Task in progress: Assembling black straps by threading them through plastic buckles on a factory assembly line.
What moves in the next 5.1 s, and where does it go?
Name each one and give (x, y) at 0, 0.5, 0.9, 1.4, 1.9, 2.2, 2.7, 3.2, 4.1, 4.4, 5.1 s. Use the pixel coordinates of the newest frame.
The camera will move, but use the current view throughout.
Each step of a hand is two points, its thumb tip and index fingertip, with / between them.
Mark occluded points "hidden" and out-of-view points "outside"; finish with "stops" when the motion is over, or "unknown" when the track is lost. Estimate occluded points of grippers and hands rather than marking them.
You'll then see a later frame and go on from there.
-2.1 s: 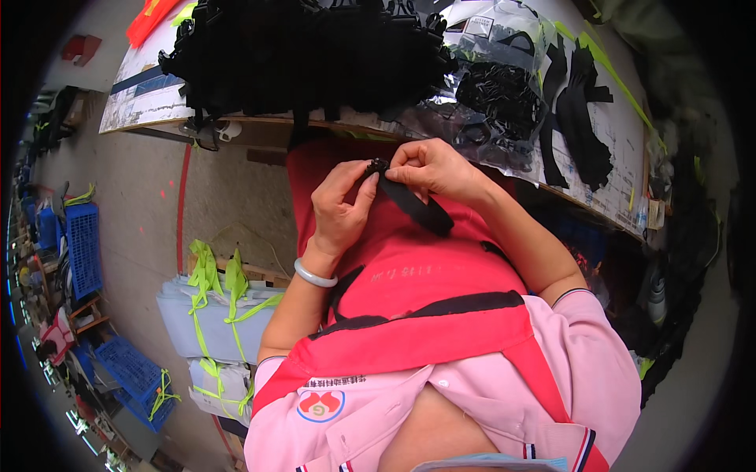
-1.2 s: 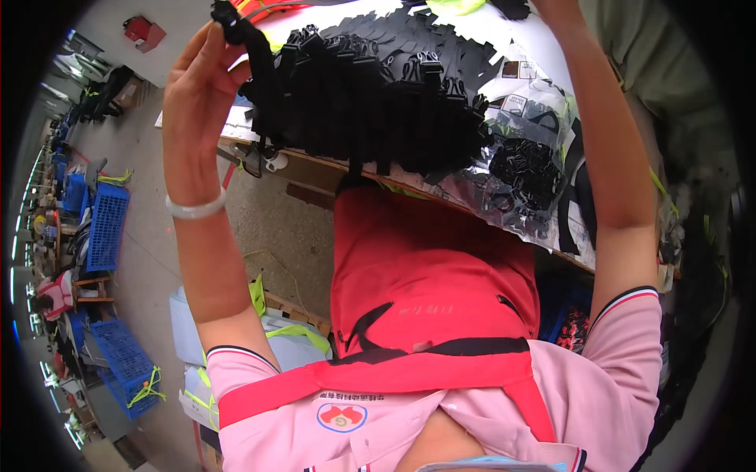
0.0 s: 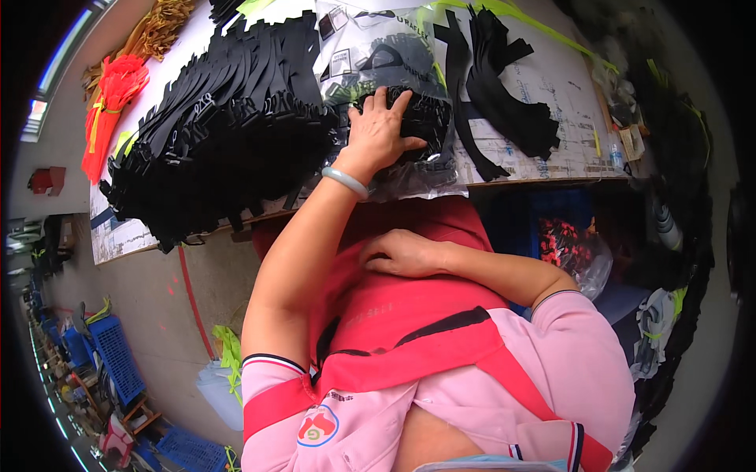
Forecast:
black plastic buckle: hidden hidden hidden hidden (396, 201) (405, 236) (399, 229) (420, 218) (426, 206) (421, 202) (324, 219)
handful of black buckles: hidden (384, 107) (385, 141) (384, 154) (369, 235) (384, 264) (382, 261) (408, 252) (408, 241) (407, 229) (324, 255)
black webbing strap: hidden hidden hidden hidden hidden hidden (462, 115) (463, 121) (467, 112) (446, 177) (432, 148)
left hand: (418, 138)/(406, 93) (401, 118)/(399, 100) (403, 146)/(401, 125) (407, 167)/(407, 117) (358, 191)/(388, 195) (403, 246)/(405, 252) (393, 232)/(405, 243) (413, 223)/(424, 230) (422, 214)/(432, 214) (415, 201)/(423, 200) (324, 233)/(328, 225)
right hand: (371, 268)/(366, 265) (375, 263)/(369, 261) (423, 127)/(412, 132) (399, 134)/(397, 140) (410, 208)/(414, 207) (415, 239)/(424, 236) (509, 166)/(508, 159) (499, 159)/(499, 161) (495, 140)/(491, 143) (431, 213)/(428, 216) (447, 140)/(436, 142)

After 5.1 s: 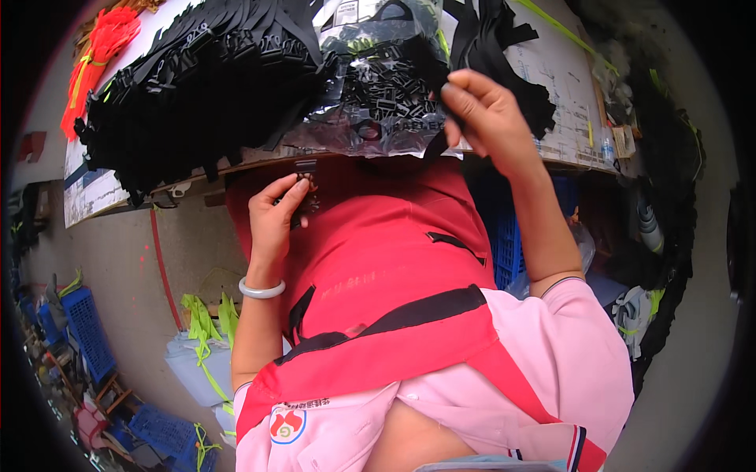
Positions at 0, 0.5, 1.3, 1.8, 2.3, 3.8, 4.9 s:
black plastic buckle: (306, 171) (312, 150) (313, 172) (295, 170) (286, 170) (198, 209) hidden
handful of black buckles: (302, 210) (323, 195) (312, 213) (307, 209) (291, 213) (198, 260) hidden
black webbing strap: (435, 100) (342, 175) (329, 192) (360, 209) (344, 214) (207, 82) hidden
left hand: (305, 186)/(310, 179) (317, 167)/(317, 155) (311, 180)/(323, 177) (299, 178)/(305, 177) (288, 183)/(287, 172) (191, 218)/(200, 202) (140, 124)/(115, 100)
right hand: (453, 93)/(439, 96) (351, 167)/(345, 171) (331, 181)/(325, 171) (342, 180)/(346, 187) (323, 178)/(328, 187) unknown

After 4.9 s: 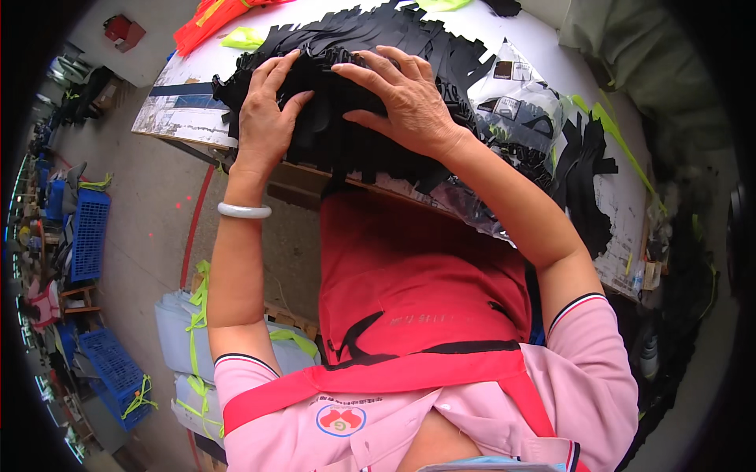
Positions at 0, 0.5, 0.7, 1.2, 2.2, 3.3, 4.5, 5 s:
handful of black buckles: hidden (335, 180) (385, 230) (418, 260) (468, 269) (425, 251) (417, 253) (403, 261)
black plastic buckle: hidden hidden (393, 215) (432, 225) (506, 251) (446, 210) (425, 219) (421, 230)
black webbing strap: hidden hidden hidden hidden (548, 224) (457, 263) (455, 271) (427, 272)
left hand: (308, 92)/(298, 51) (328, 146)/(332, 138) (383, 191)/(391, 184) (439, 236)/(440, 218) (494, 254)/(495, 255) (439, 226)/(438, 218) (422, 220)/(424, 219) (411, 234)/(416, 228)
right hand: (351, 114)/(340, 67) (381, 174)/(384, 148) (400, 213)/(399, 212) (452, 225)/(444, 223) (511, 276)/(513, 269) (463, 238)/(454, 239) (447, 243)/(450, 252) (433, 227)/(429, 238)

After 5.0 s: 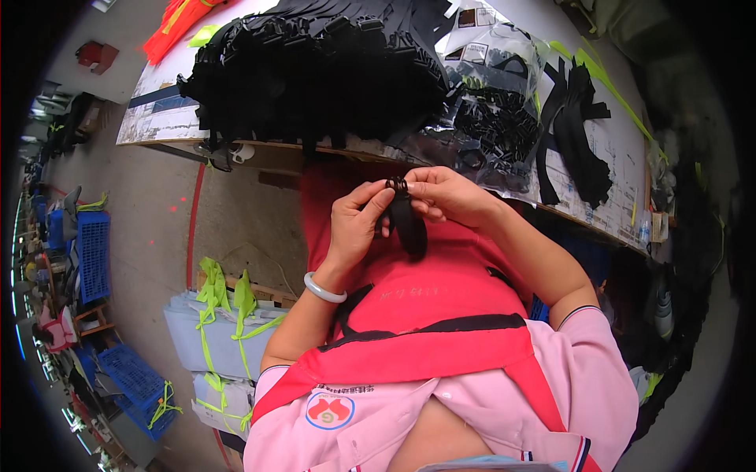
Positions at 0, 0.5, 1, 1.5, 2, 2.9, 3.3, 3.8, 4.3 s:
handful of black buckles: (383, 222) (200, 110) (342, 168) (374, 207) (390, 216) (426, 225) (424, 232) (388, 211) (402, 217)
black plastic buckle: (397, 186) (222, 39) hidden hidden hidden hidden hidden hidden hidden
black webbing strap: (409, 230) (284, 1) hidden hidden hidden hidden hidden hidden hidden
black plastic buckle: hidden hidden hidden (388, 186) (403, 181) (447, 189) (453, 205) (397, 173) (413, 170)
black webbing strap: hidden hidden hidden (548, 142) (543, 146) (559, 151) (523, 184) (480, 201) (435, 211)
left hand: (386, 192)/(392, 186) (207, 57)/(227, 53) (355, 148)/(360, 129) (401, 197)/(406, 184) (408, 187)/(413, 185) (453, 199)/(458, 204) (454, 216)/(455, 218) (399, 185)/(403, 180) (413, 184)/(419, 174)
right hand: (407, 181)/(406, 194) outside (355, 172)/(351, 169) (417, 198)/(410, 207) (553, 201)/(552, 193) (535, 206)/(538, 198) (483, 214)/(471, 214) (498, 176)/(486, 185) (438, 195)/(430, 199)

